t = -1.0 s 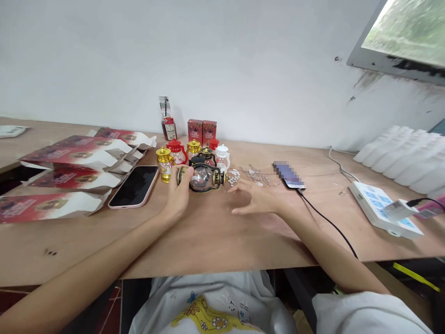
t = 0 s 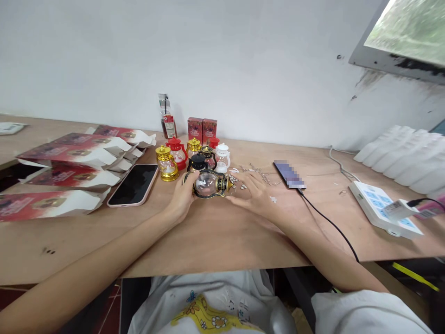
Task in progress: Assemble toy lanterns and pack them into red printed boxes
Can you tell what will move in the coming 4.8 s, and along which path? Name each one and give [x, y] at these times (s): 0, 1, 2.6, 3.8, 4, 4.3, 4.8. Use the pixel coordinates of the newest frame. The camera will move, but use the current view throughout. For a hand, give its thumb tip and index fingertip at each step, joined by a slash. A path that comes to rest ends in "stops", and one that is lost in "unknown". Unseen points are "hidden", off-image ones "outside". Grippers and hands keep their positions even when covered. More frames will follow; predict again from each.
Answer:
black and gold toy lantern: [207, 184] [208, 181] [220, 191] stops
red printed box: [73, 157] [73, 157] [72, 158] [202, 112] [208, 110] [222, 102] [223, 104]
right hand: [229, 195]/[229, 175] [231, 193]/[230, 174] [221, 213]/[219, 215] [220, 127]/[214, 108] [216, 122]/[218, 105] [234, 106]/[233, 112] [240, 110]/[246, 110]

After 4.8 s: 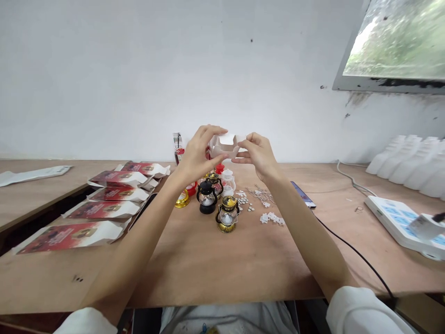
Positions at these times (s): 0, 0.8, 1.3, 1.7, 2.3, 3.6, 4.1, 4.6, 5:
red printed box: [222, 146] [223, 147] [222, 152] [229, 149] [221, 151] [213, 158] [213, 156] [216, 143] [203, 149]
left hand: [229, 156]/[230, 133] [224, 156]/[229, 133] [231, 161]/[232, 131] [235, 156]/[237, 136] [228, 148]/[226, 140] [208, 155]/[217, 146] [204, 153]/[213, 145] [220, 139]/[214, 123] [204, 147]/[195, 124]
right hand: [238, 144]/[243, 143] [230, 138]/[236, 147] [225, 147]/[237, 149] [239, 135]/[237, 144] [230, 149]/[232, 149] [220, 156]/[228, 151] [216, 155]/[223, 138] [213, 167]/[217, 140] [214, 176]/[213, 154]

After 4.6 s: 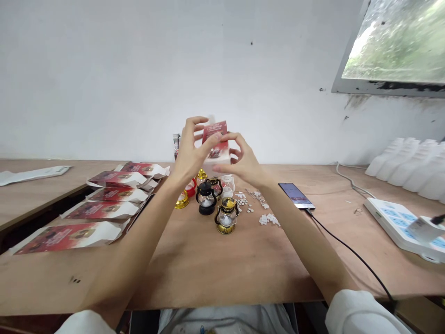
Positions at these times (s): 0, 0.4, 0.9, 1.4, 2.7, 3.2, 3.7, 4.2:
black and gold toy lantern: [226, 215] [226, 215] [224, 213] [259, 136] hidden hidden hidden hidden
red printed box: [216, 145] [203, 150] [202, 146] [232, 158] [237, 176] [238, 170] [241, 183] [241, 183]
left hand: [219, 141]/[213, 124] [204, 148]/[195, 125] [207, 151]/[185, 116] [236, 173]/[225, 145] [245, 179]/[239, 143] [242, 173]/[242, 130] [242, 185]/[256, 149] [242, 183]/[252, 155]
right hand: [212, 169]/[216, 142] [213, 177]/[212, 156] [227, 212]/[221, 202] [277, 115]/[270, 101] [237, 140]/[245, 154] [247, 140]/[251, 124] [251, 132]/[247, 134] [252, 130]/[238, 134]

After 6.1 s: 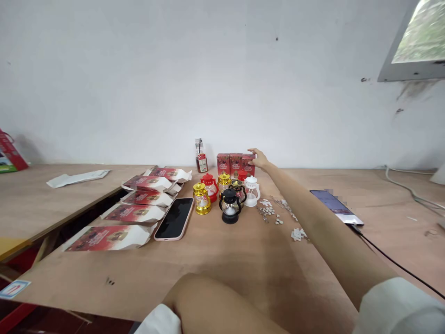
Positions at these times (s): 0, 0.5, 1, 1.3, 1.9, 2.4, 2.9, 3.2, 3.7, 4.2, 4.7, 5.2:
black toy lantern: [230, 205] [230, 205] [234, 208] [235, 221] [238, 214] [228, 203] [241, 214] [246, 224] [247, 223] stops
right hand: [248, 164]/[247, 152] [255, 157]/[256, 143] [231, 214]/[225, 200] [240, 229]/[244, 222] [253, 225]/[262, 227] [270, 224]/[262, 219] [268, 221]/[267, 223] [267, 224]/[262, 223] [270, 226]/[265, 222] [268, 227]/[270, 235] [265, 231]/[270, 238] [270, 213]/[271, 217]

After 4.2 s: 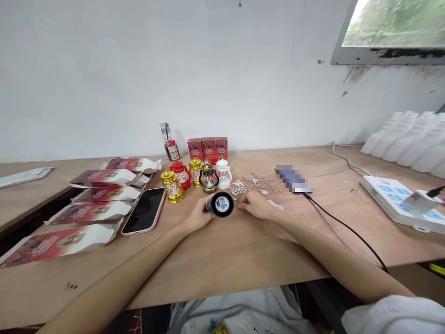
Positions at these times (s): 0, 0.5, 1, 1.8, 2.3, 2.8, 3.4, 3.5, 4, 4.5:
right hand: [240, 205]/[242, 211] [237, 209]/[242, 214] [236, 192]/[238, 195] [240, 192]/[238, 195] [236, 201]/[237, 201] [237, 190]/[238, 192] [238, 189]/[236, 192] [242, 187]/[240, 190] [252, 200]/[247, 209] [246, 202]/[248, 203]

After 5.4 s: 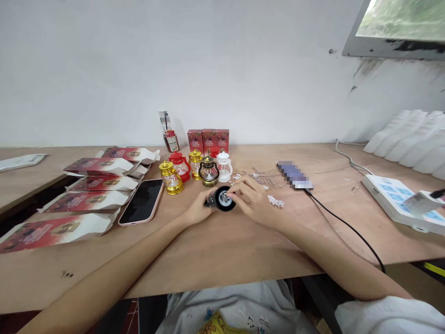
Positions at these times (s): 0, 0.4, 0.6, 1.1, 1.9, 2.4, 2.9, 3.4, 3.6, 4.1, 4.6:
black toy lantern: [222, 199] [220, 199] [218, 195] [218, 189] [220, 192] [220, 194] [219, 194] [222, 194] [223, 195] [223, 196] [221, 190]
silver button battery: [227, 195] [225, 197] [221, 194] [221, 187] [223, 191] hidden hidden hidden hidden hidden hidden
left hand: [222, 206]/[227, 194] [220, 206]/[226, 194] [223, 206]/[224, 194] [227, 204]/[222, 183] [224, 203]/[221, 187] [225, 204]/[223, 187] [224, 204]/[222, 187] [226, 203]/[224, 187] [227, 206]/[226, 187] [228, 205]/[224, 189] [224, 200]/[219, 186]
right hand: [231, 194]/[229, 196] [231, 202]/[226, 199] [231, 201]/[223, 193] [258, 177]/[256, 179] [245, 183]/[241, 184] [232, 199]/[227, 202] [232, 202]/[226, 198] [225, 205]/[226, 193] [226, 204]/[226, 194] [226, 204]/[230, 195] [246, 179]/[244, 175]

